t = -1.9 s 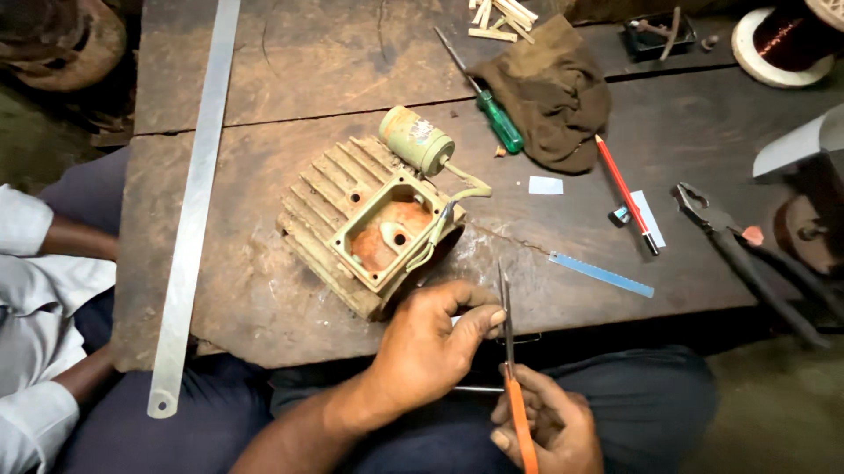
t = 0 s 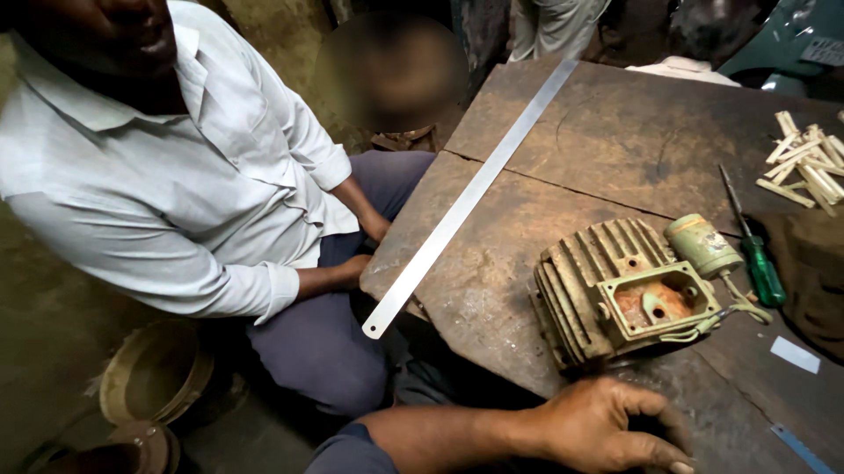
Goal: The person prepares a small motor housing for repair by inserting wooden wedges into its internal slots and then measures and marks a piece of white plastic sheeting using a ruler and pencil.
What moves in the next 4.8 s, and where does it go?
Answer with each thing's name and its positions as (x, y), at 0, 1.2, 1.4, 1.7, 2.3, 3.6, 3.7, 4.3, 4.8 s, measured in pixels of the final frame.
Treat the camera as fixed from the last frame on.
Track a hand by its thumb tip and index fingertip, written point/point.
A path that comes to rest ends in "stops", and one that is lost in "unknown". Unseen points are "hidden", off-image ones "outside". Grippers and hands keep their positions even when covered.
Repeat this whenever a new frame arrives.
small white plastic strip: hidden (652, 466) (647, 473) (685, 414) hidden hidden hidden hidden hidden
finned motor housing with capacitor: (625, 296) (625, 296) (625, 296) (625, 296) (617, 305) (612, 306) (613, 306) (611, 299) (598, 302)
left hand: (670, 467)/(672, 458) (663, 464)/(639, 437) (632, 461)/(609, 443) (496, 306)/(507, 297) (543, 256)/(578, 265) (541, 262)/(563, 284) (542, 262)/(566, 282) (535, 256)/(563, 266) (529, 254)/(559, 264)
right hand: (687, 459)/(734, 434) (643, 461)/(660, 452) outside/(651, 466) (664, 405)/(679, 399) (627, 371)/(654, 375) (625, 380)/(643, 376) (624, 381)/(649, 374) (633, 373)/(648, 369) (626, 374)/(643, 378)

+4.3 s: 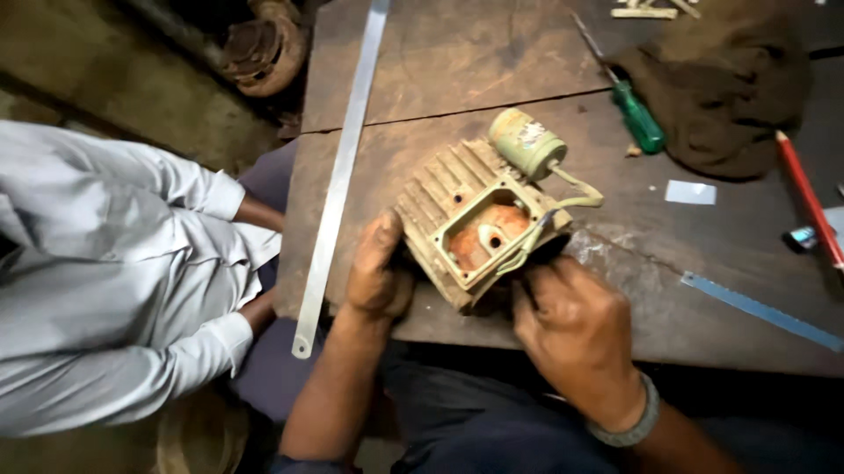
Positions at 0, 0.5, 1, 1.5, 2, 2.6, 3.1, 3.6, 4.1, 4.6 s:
finned motor housing with capacitor: (477, 226) (469, 235) (462, 232) (461, 231) (461, 239) (463, 237) (468, 237) (476, 239) (469, 235) (470, 232)
left hand: (386, 219)/(427, 211) (377, 222)/(422, 211) (369, 216)/(416, 201) (363, 218)/(410, 199) (367, 224)/(410, 210) (371, 223)/(413, 209) (375, 223)/(416, 210) (381, 221)/(424, 213) (378, 218)/(421, 211) (384, 222)/(421, 217)
right hand: (517, 294)/(527, 284) (511, 297)/(524, 296) (519, 285)/(528, 278) (512, 282)/(523, 269) (507, 303)/(509, 289) (504, 305)/(506, 287) (521, 287)/(525, 276) (569, 271)/(582, 244) (529, 285)/(540, 271) (524, 287)/(536, 273)

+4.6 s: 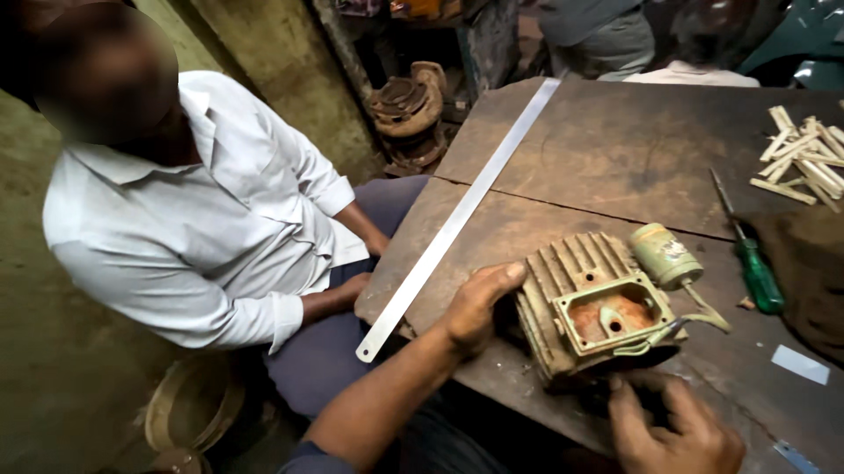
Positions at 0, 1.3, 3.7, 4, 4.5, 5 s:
blue hacksaw blade piece: (799, 461) (799, 461) hidden (696, 413) (696, 398) (695, 397)
right hand: (620, 384)/(637, 377) (641, 388)/(646, 387) (679, 449)/(678, 420) (691, 426)/(691, 399) (701, 402)/(706, 391) (697, 424)/(702, 407)

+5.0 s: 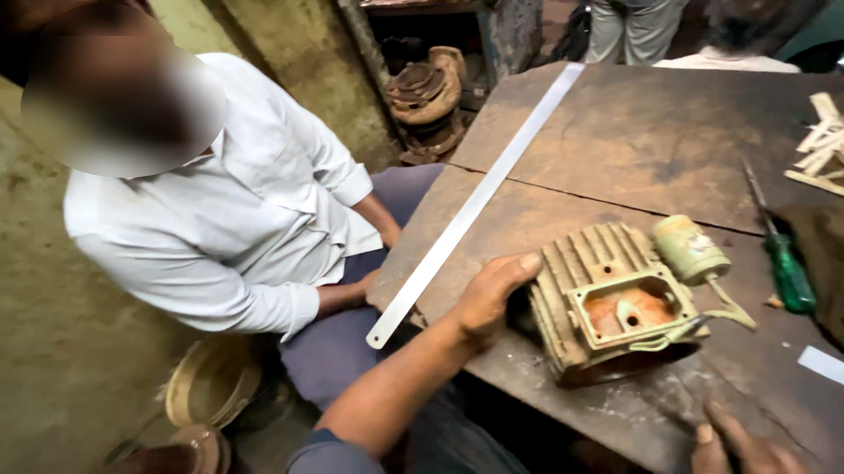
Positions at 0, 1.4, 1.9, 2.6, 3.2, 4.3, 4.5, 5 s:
blue hacksaw blade piece: (712, 402) (688, 423) (682, 405) (681, 404) (678, 403) (667, 400) (665, 402) (659, 397)
right hand: (713, 429)/(720, 412) (690, 441)/(705, 417) (692, 421)/(697, 405) (693, 421)/(698, 410) (686, 421)/(693, 407) (679, 416)/(685, 411) (675, 418)/(681, 404) (671, 422)/(678, 412)

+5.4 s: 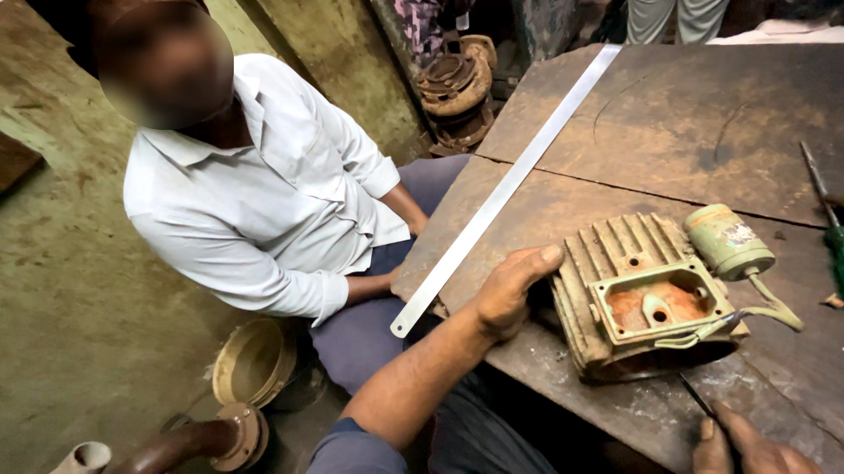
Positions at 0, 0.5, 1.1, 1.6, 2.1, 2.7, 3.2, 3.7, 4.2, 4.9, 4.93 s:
blue hacksaw blade piece: (702, 403) (701, 406) (700, 404) (699, 405) (699, 404) (697, 406) (701, 410) (754, 431) (716, 433) (659, 405) (659, 404)
finned motor housing with capacitor: (642, 296) (643, 297) (644, 296) (643, 297) (644, 296) (641, 298) (640, 300) (641, 299) (619, 303) stops
right hand: (713, 428)/(724, 419) (709, 430)/(722, 419) (711, 429)/(725, 419) (708, 427)/(724, 417) (707, 425)/(725, 414) (709, 432)/(723, 419) (711, 444)/(725, 430) (731, 425)/(734, 410) (709, 437)/(725, 416) (657, 408)/(676, 386) (656, 408)/(677, 386)

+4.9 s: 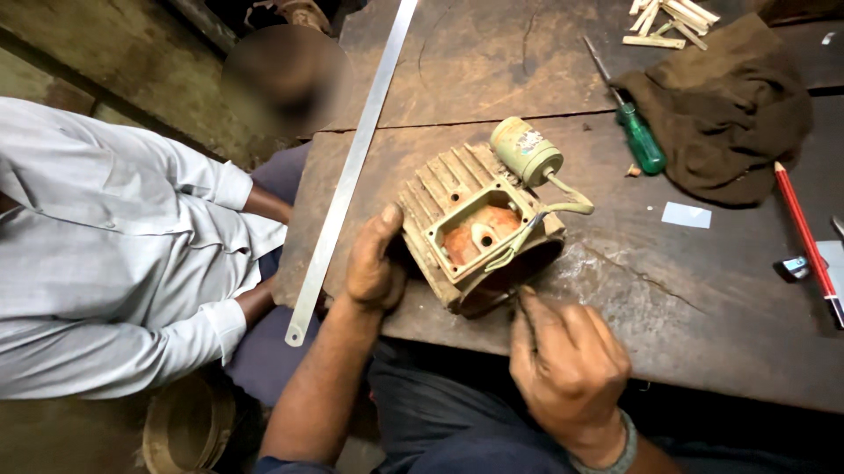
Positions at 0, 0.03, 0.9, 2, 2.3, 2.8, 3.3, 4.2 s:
blue hacksaw blade piece: (522, 311) (522, 310) (526, 320) (524, 317) hidden hidden hidden (759, 302)
finned motor housing with capacitor: (477, 229) (477, 228) (466, 231) (473, 233) (478, 235) (468, 231) (462, 221) (496, 247)
left hand: (391, 209)/(432, 202) (391, 209)/(432, 203) (383, 209)/(425, 194) (387, 212)/(427, 203) (389, 215)/(429, 211) (428, 196)/(443, 184) (435, 184)/(448, 171) (490, 388)/(478, 388)
right hand: (523, 313)/(528, 288) (523, 314)/(529, 287) (527, 313)/(531, 287) (524, 315)/(527, 292) (520, 315)/(521, 284) (506, 310)/(504, 298) (517, 298)/(521, 279) (557, 446)/(564, 373)

